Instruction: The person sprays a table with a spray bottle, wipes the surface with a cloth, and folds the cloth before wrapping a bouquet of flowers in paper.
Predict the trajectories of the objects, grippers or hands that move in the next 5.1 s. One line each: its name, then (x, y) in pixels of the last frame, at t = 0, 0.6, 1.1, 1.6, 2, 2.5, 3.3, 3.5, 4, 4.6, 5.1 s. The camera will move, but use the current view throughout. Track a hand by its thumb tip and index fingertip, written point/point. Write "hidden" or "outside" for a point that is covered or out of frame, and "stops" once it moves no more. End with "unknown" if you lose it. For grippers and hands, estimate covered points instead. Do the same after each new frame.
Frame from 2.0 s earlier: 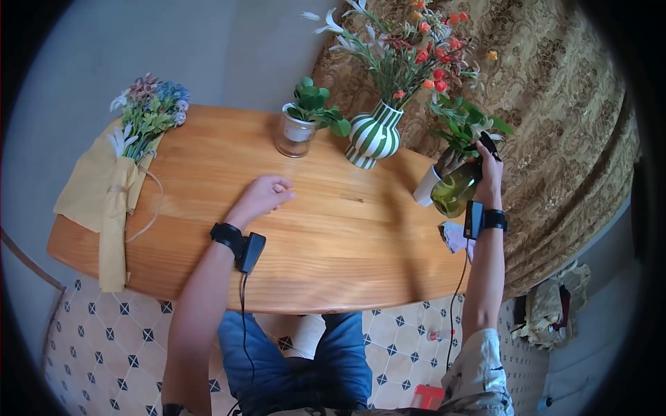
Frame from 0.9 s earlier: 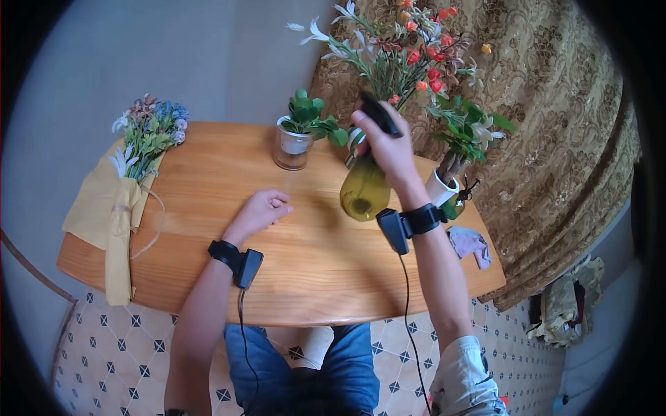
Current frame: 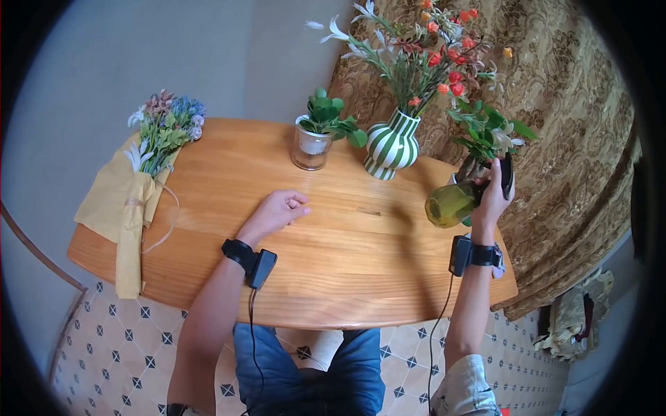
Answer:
yellow-green trigger spray bottle: (458, 201) (469, 202) (484, 197) (544, 221) (537, 224) (515, 206) (506, 196) (512, 194) stops
right hand: (498, 161)/(496, 159) (487, 162)/(486, 159) (496, 171)/(496, 166) (560, 205)/(558, 203) (541, 201)/(541, 202) (516, 189)/(518, 188) (503, 198)/(508, 199) (508, 209)/(513, 212) (494, 195)/(489, 201) (499, 187)/(485, 205) (503, 187)/(490, 207)

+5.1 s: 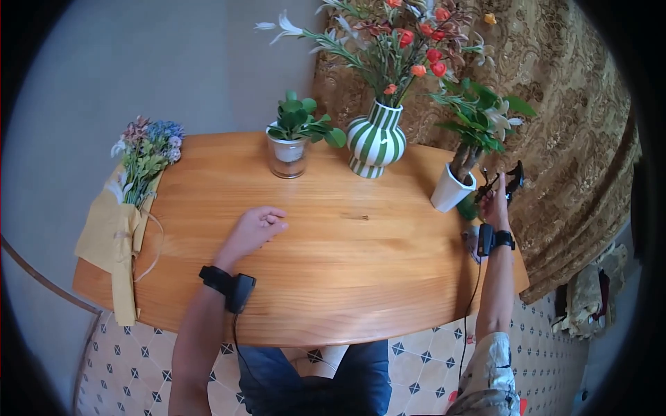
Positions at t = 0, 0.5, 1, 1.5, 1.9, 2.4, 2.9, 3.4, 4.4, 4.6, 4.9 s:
small green glass plant mister: (471, 204) (486, 210) (423, 212) (383, 192) (368, 195) (315, 88) (342, 35) (342, 40) (362, 175) (370, 181) (380, 184)
right hand: (504, 173)/(492, 196) (527, 191)/(510, 213) (479, 178)/(463, 209) (433, 158)/(417, 189) (418, 153)/(401, 189) (375, 20)/(350, 59) outside/(355, 2) outside/(355, 9) (405, 132)/(392, 168) (413, 143)/(399, 176) (423, 152)/(408, 181)

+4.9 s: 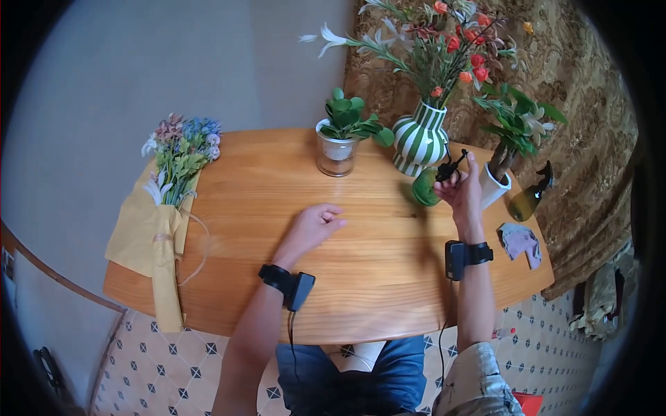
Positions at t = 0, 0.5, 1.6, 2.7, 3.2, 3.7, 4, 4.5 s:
small green glass plant mister: (431, 184) (435, 194) (433, 198) (436, 205) (471, 224) (496, 227) (510, 213) (502, 207)
right hand: (471, 155)/(457, 182) (475, 166)/(457, 193) (454, 179)/(445, 193) (457, 183)/(455, 179) (490, 203)/(490, 202) (519, 208)/(518, 207) (535, 196)/(534, 196) (523, 187)/(522, 187)

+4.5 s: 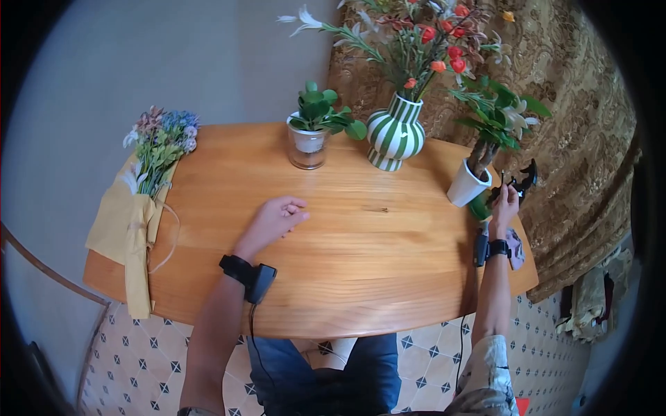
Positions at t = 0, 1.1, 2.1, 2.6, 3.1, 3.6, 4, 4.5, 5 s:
bouquet wrapped in yellow paper: (142, 205) (142, 205) (142, 205) (142, 205) (142, 205) (142, 205) (142, 205) (142, 203) (141, 187)
left hand: (308, 215)/(305, 209) (410, 286)/(405, 260) (438, 330)/(430, 325) (437, 340)/(435, 333) (346, 188)/(345, 193) (303, 176)/(304, 180) (286, 172)/(288, 174) (140, 218)/(114, 216) (141, 215)/(128, 216)
right hand: (505, 185)/(504, 185) (416, 177)/(415, 175) (413, 175)/(413, 174) (413, 177)/(413, 176) (402, 175)/(402, 172) (249, 307)/(253, 299) (282, 244)/(279, 237) (381, 185)/(378, 186) (382, 189)/(378, 191)

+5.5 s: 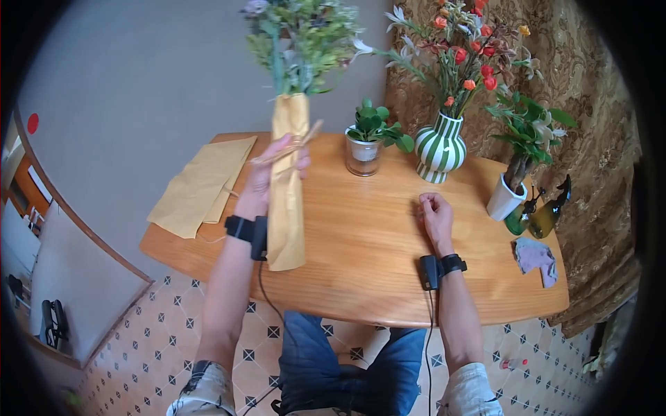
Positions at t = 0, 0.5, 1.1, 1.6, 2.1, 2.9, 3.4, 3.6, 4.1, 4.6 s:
bouquet wrapped in yellow paper: (291, 114) (339, 125) (293, 121) (308, 135) (319, 144) (301, 183) (297, 181) (278, 168) (206, 177) (217, 194)
left hand: (286, 132)/(300, 138) (343, 145)/(345, 150) (303, 142)/(302, 139) (325, 158)/(313, 157) (317, 160)/(326, 164) (302, 169)/(314, 172) (283, 154)/(313, 164) (271, 140)/(284, 148) (209, 155)/(210, 160) (221, 175)/(215, 184)
right hand: (424, 197)/(421, 199) (423, 200)/(420, 201) (420, 199)/(418, 200) (365, 211)/(369, 187) (349, 243)/(346, 213) (325, 260)/(344, 225) (321, 256)/(333, 220) (304, 248)/(318, 209) (344, 220)/(345, 213) (389, 205)/(388, 206)

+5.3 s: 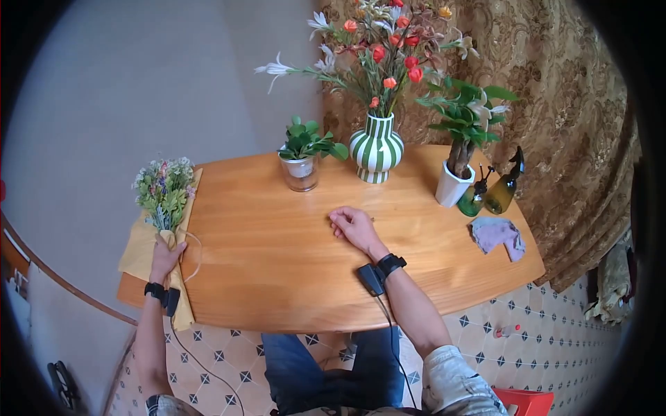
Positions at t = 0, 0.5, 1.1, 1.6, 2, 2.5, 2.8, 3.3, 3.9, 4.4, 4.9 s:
left hand: (184, 245)/(157, 233) (164, 247)/(153, 229) (165, 257)/(152, 237) (196, 234)/(178, 210) (275, 212)/(275, 205) (284, 208)/(286, 212) stops
right hand: (333, 215)/(331, 219) (332, 217)/(329, 219) (332, 217)/(329, 218) (334, 217)/(330, 219) (335, 217)/(331, 218) (337, 215)/(333, 215) (357, 199)/(353, 200) (390, 189)/(388, 191) (433, 191)/(430, 191) (475, 197)/(475, 197) (464, 193)/(467, 193)

